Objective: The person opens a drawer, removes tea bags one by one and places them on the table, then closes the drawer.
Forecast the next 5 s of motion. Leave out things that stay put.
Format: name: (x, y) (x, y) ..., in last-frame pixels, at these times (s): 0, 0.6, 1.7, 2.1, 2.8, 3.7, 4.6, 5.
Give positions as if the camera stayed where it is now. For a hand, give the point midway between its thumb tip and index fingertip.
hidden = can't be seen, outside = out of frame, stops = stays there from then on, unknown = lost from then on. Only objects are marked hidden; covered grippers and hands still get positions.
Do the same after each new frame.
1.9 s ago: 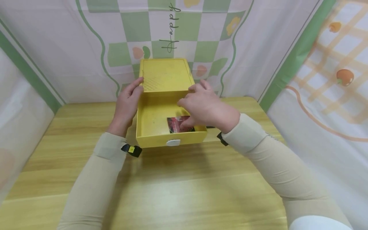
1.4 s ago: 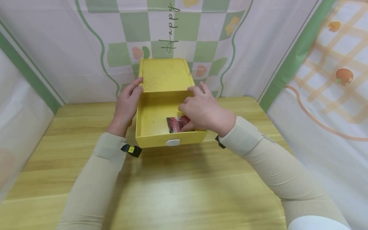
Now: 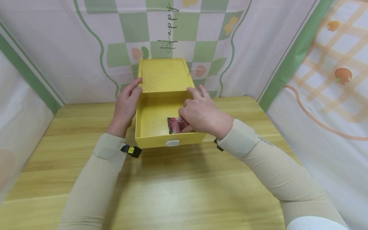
pink and black tea bag: (179, 125) (179, 124) (181, 124) (178, 124) (166, 128) (164, 125) (185, 105) (200, 99)
right hand: (192, 128) (192, 126) (195, 122) (193, 124) (182, 129) (179, 123) (200, 102) (213, 96)

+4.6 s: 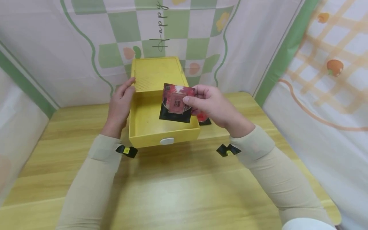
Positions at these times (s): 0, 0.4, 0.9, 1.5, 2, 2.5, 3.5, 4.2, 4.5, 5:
pink and black tea bag: (177, 103) (193, 97) (205, 94) (213, 93) (217, 96) (219, 102) (220, 110) (218, 112) stops
right hand: (191, 99) (204, 93) (214, 88) (223, 89) (226, 92) (229, 99) (231, 105) (229, 110) (229, 111) (228, 113)

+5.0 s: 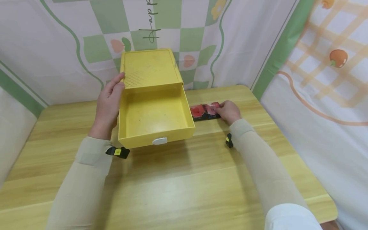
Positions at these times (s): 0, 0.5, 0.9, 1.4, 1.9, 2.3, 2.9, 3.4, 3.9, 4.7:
right hand: (225, 108) (226, 109) (227, 110) (228, 109) (227, 105) (219, 94) (207, 83) (201, 94) (177, 128) (167, 144)

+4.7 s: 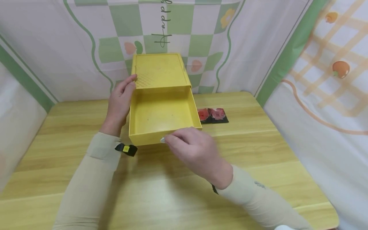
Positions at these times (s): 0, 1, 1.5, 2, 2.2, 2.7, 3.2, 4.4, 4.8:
yellow drawer with white handle: (164, 118) (164, 116) (164, 111) (163, 106) (163, 105) (162, 103) (161, 99) stops
right hand: (177, 141) (174, 135) (173, 128) (173, 117) (172, 113) (172, 106) (171, 101) (172, 99) (169, 112)

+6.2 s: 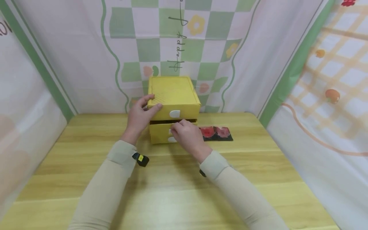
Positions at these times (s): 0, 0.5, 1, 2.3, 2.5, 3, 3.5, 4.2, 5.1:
yellow drawer with white handle: (173, 129) (173, 130) (174, 132) (175, 136) (175, 137) (175, 139) (175, 140) stops
orange-label tea bag: hidden hidden (176, 135) (176, 135) (176, 135) (176, 135) (176, 135) (176, 135) (180, 142)
right hand: (179, 129) (180, 133) (181, 138) (182, 150) (182, 151) (183, 154) (183, 157) (183, 160) (190, 134)

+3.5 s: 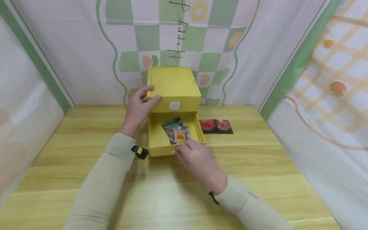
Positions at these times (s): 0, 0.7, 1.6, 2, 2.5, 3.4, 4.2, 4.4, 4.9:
orange-label tea bag: (180, 136) (180, 136) (180, 138) (178, 139) (178, 139) (177, 135) (192, 121) (204, 118) (221, 125)
right hand: (183, 151) (184, 154) (191, 128) (189, 133) (187, 135) (188, 128) (207, 118) (220, 115) (234, 124)

